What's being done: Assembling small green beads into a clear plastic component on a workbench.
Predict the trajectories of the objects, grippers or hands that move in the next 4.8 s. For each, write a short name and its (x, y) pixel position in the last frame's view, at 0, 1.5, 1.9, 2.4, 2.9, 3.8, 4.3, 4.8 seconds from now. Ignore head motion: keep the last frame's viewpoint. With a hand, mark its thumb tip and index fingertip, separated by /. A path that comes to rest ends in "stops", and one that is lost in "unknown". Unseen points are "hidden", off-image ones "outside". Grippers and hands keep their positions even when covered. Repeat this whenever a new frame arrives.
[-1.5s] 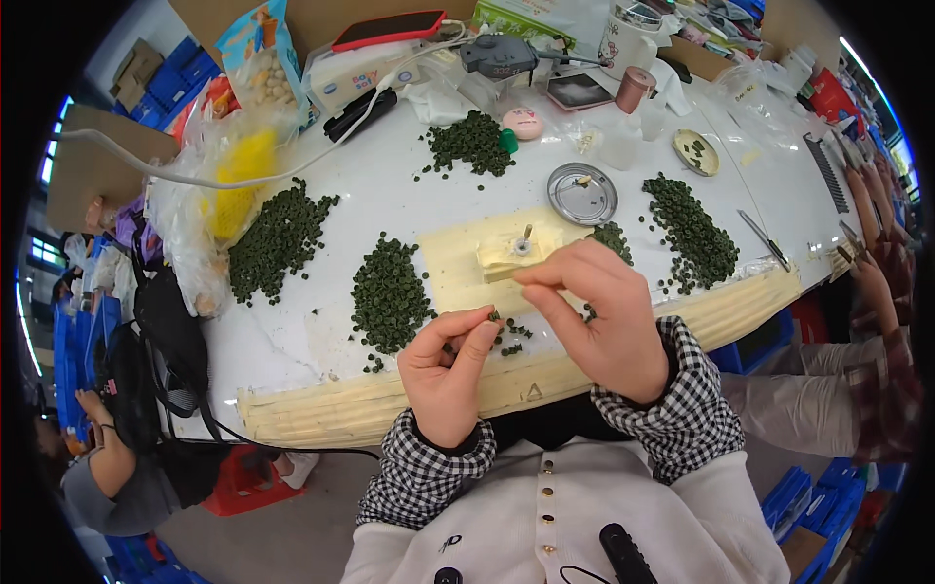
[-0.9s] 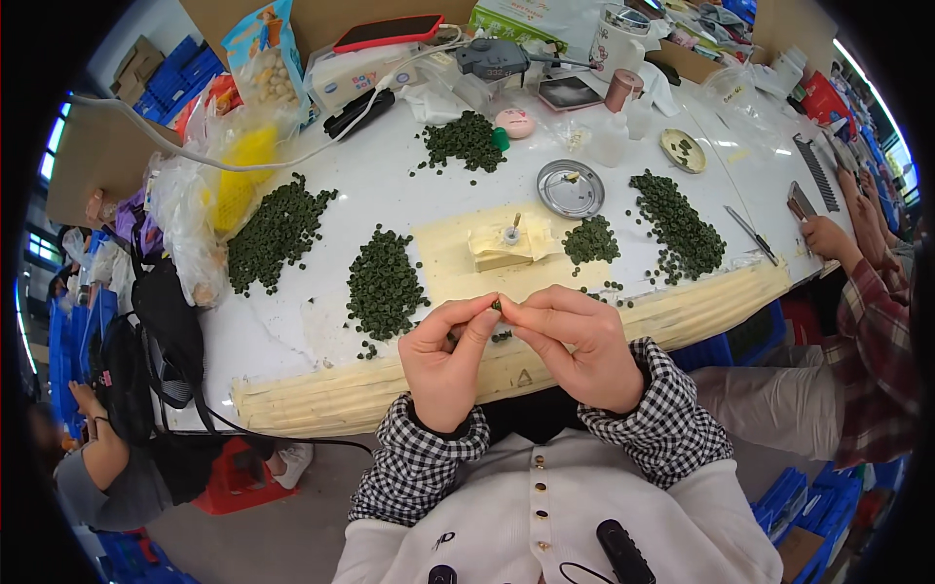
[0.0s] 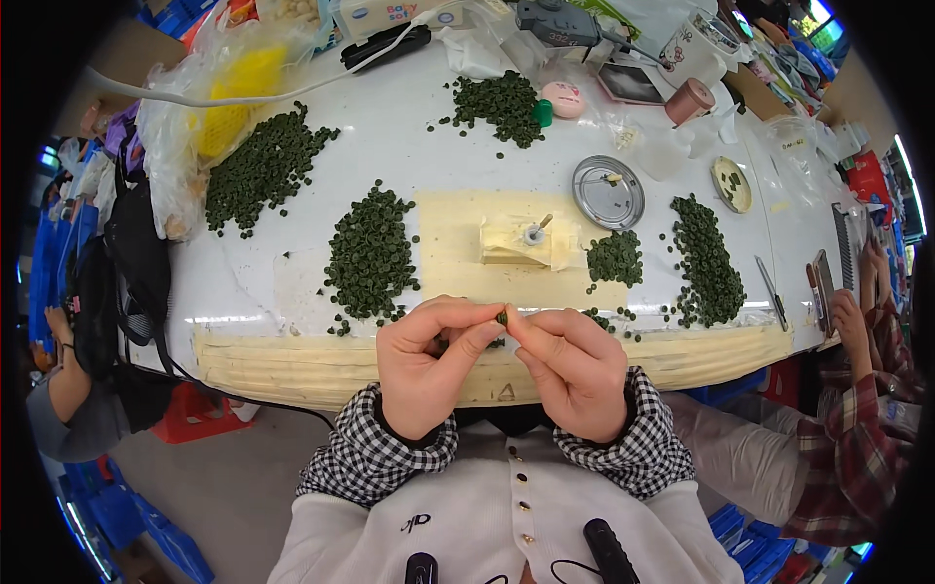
small green bead: hidden hidden (571, 324) (567, 330) (555, 334) (535, 351) stops
small green bead: hidden hidden hidden (502, 325) (510, 328) (522, 341) (529, 348) (528, 351)
left hand: (490, 328)/(495, 307) (429, 307)/(462, 296) (464, 308)/(505, 287) (480, 324)/(510, 307) (492, 333)/(514, 317) (516, 353)/(524, 345) (520, 358)/(527, 337) (519, 363)/(523, 336)
right hand: (520, 351)/(511, 312) (567, 329)/(574, 318) (580, 325)/(567, 314) (576, 333)/(558, 318) (555, 348)/(552, 323) (538, 359)/(536, 342) stops

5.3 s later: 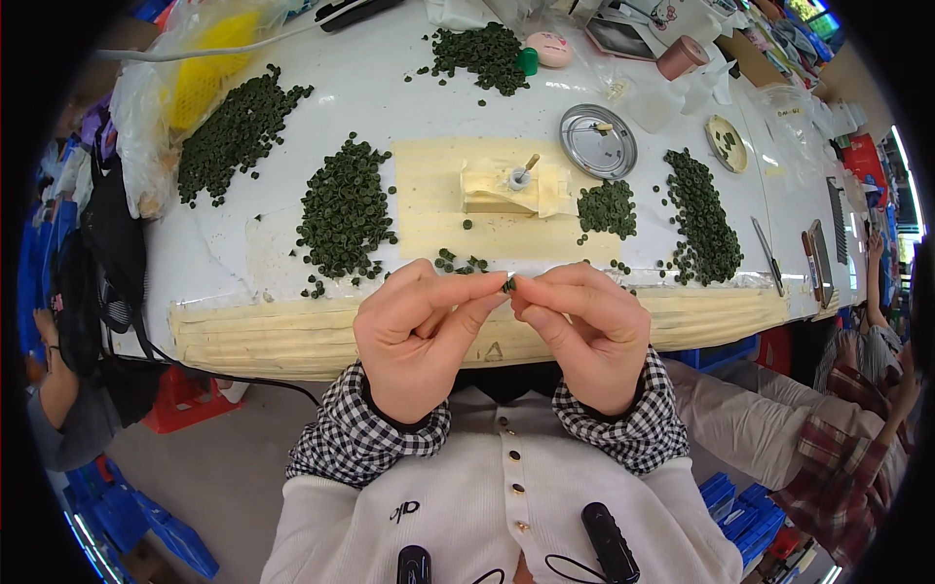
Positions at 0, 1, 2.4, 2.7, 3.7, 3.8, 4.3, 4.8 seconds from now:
wooden-handled glue needle: (530, 164) (530, 164) (522, 221) (518, 223) (513, 166) stops
small green bead: (510, 286) (508, 277) (485, 256) (485, 255) (483, 251) (481, 251) hidden hidden
small green bead: (505, 288) (504, 277) (482, 256) (482, 255) (478, 253) (478, 251) hidden hidden
left hand: (486, 300)/(493, 272) (489, 293)/(493, 263) (468, 270)/(470, 245) (468, 270)/(469, 246) (468, 270)/(468, 242) (468, 270)/(468, 242) (462, 283)/(459, 263) (382, 246)/(395, 221)
right hand: (522, 315)/(517, 280) (526, 307)/(517, 274) (509, 230)/(516, 221) (508, 232)/(515, 222) (519, 279)/(506, 245) (513, 286)/(500, 247) (596, 257)/(603, 247) (562, 271)/(573, 269)

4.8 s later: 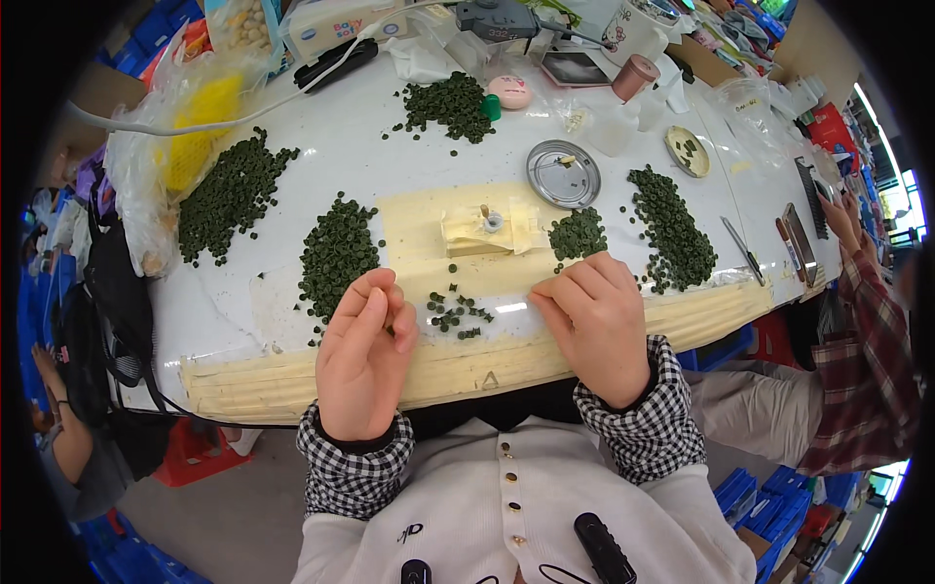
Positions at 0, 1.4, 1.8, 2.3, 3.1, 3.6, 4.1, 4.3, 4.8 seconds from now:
small green bead: hidden hidden (475, 328) (483, 330) (498, 332) (495, 332) (484, 325) (483, 325) (481, 316)
small green bead: hidden hidden hidden (506, 324) (505, 328) (499, 331) (488, 325) (487, 323) (485, 316)
left hand: (378, 295)/(387, 272) (438, 317)/(466, 310) (454, 333)/(474, 309) (465, 338)/(478, 315) (491, 347)/(486, 328) (489, 348)/(482, 327) (479, 339)/(475, 317) (475, 335)/(475, 312) (472, 327)/(474, 308)
right hand: (544, 299)/(553, 296) (541, 319)/(549, 309) (517, 338)/(512, 318) (518, 332)/(507, 310) (516, 337)/(512, 320) (514, 334)/(514, 318) (510, 349)/(499, 322) (509, 347)/(498, 319) (508, 342)/(497, 313)

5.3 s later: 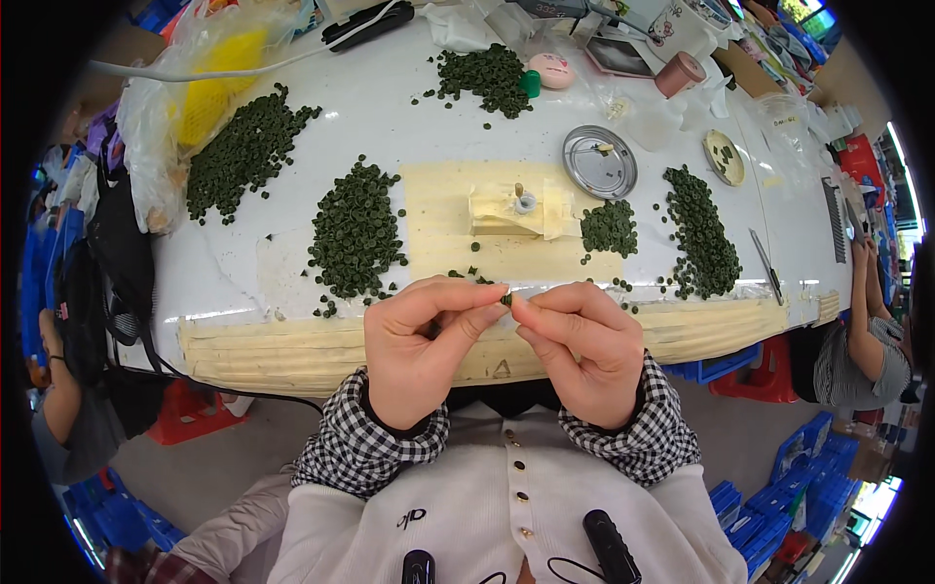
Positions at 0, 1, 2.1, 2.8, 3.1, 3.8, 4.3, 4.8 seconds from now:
wooden-handled glue needle: (519, 191) (539, 183) (537, 198) (519, 197) stops
small green bead: (505, 299) (489, 275) (493, 276) (487, 274) (489, 274) (497, 280) hidden hidden
small green bead: (508, 299) (492, 275) (496, 276) (491, 274) (494, 274) (501, 280) hidden hidden
left hand: (493, 307)/(500, 288) (473, 289)/(476, 270) (481, 289)/(480, 270) (477, 288)/(477, 266) (479, 287)/(480, 265) (487, 295)/(488, 277) (460, 308)/(464, 283) (413, 290)/(438, 254)
right hand: (525, 329)/(515, 300) (552, 186)/(563, 178) (554, 194)/(566, 184) (537, 302)/(518, 263) (527, 314)/(504, 274) (536, 310)/(518, 274) (568, 307)/(570, 295) (564, 300)/(574, 296)

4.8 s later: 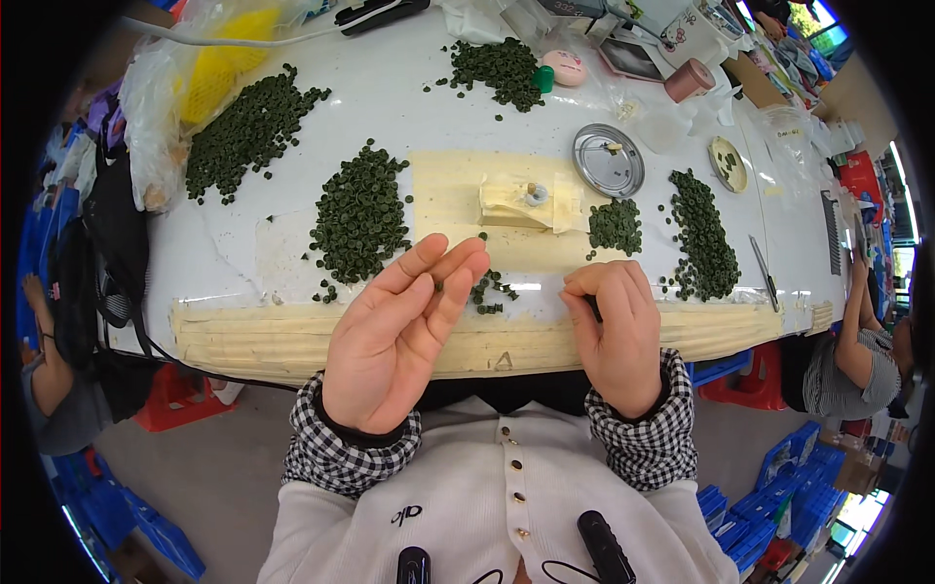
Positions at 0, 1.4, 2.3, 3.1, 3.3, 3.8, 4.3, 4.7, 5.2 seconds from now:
small green bead: hidden hidden (518, 319) (513, 299) (512, 298) (513, 303) stops
small green bead: hidden (542, 310) (523, 318) (517, 299) (517, 298) (517, 303) stops
left hand: (419, 277)/(446, 242) (474, 296)/(502, 274) (498, 330)/(507, 308) (504, 310)/(511, 284) (505, 316)/(507, 280) (496, 317)/(505, 286) stops
right hand: (568, 295)/(578, 291) (544, 323)/(547, 305) (525, 335)/(529, 312) (527, 324)/(525, 297) stops

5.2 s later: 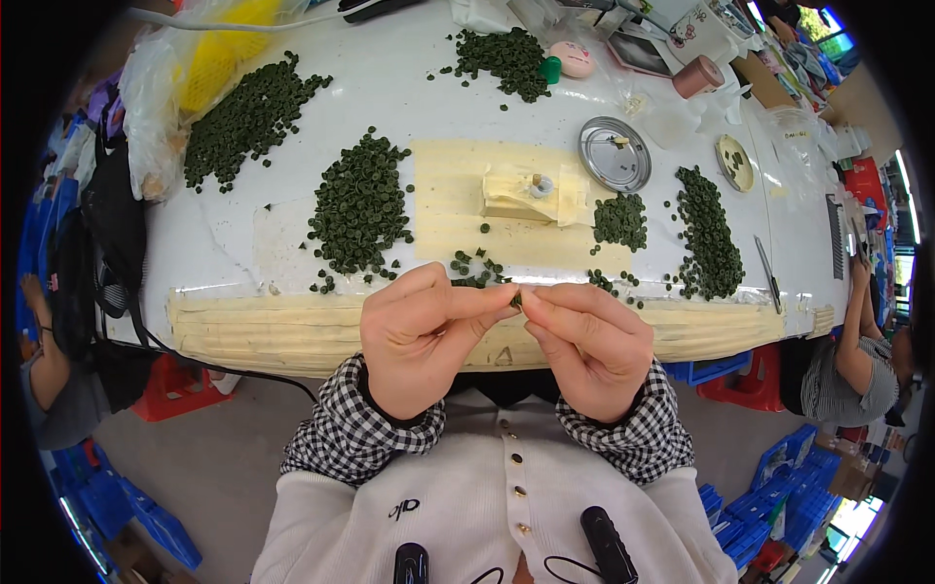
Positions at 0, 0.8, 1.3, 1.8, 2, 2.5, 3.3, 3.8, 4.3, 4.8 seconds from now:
wooden-handled glue needle: (536, 181) (547, 212) (556, 239) (531, 242) (531, 241) (539, 165) stops
small green bead: (516, 299) (499, 259) (500, 259) (503, 263) (503, 263) (503, 264) (478, 244) (472, 240) (470, 238) (460, 237)
small green bead: (519, 299) (504, 258) (505, 259) (508, 262) (508, 262) (508, 264) (482, 245) (476, 241) (474, 239) (464, 238)
left hand: (501, 311)/(510, 282) (486, 277)/(484, 250) (488, 277)/(486, 249) (487, 283)/(487, 256) (490, 281)/(489, 254) (490, 281)/(491, 251) (475, 263)/(469, 233) (470, 260)/(461, 232) (469, 257)/(460, 228) (461, 259)/(454, 229)
right hand: (530, 324)/(524, 294) (537, 189)/(548, 171) (546, 230)/(566, 213) (520, 228)/(542, 220) (517, 228)/(540, 219) (541, 160)/(570, 160) outside outside outside outside

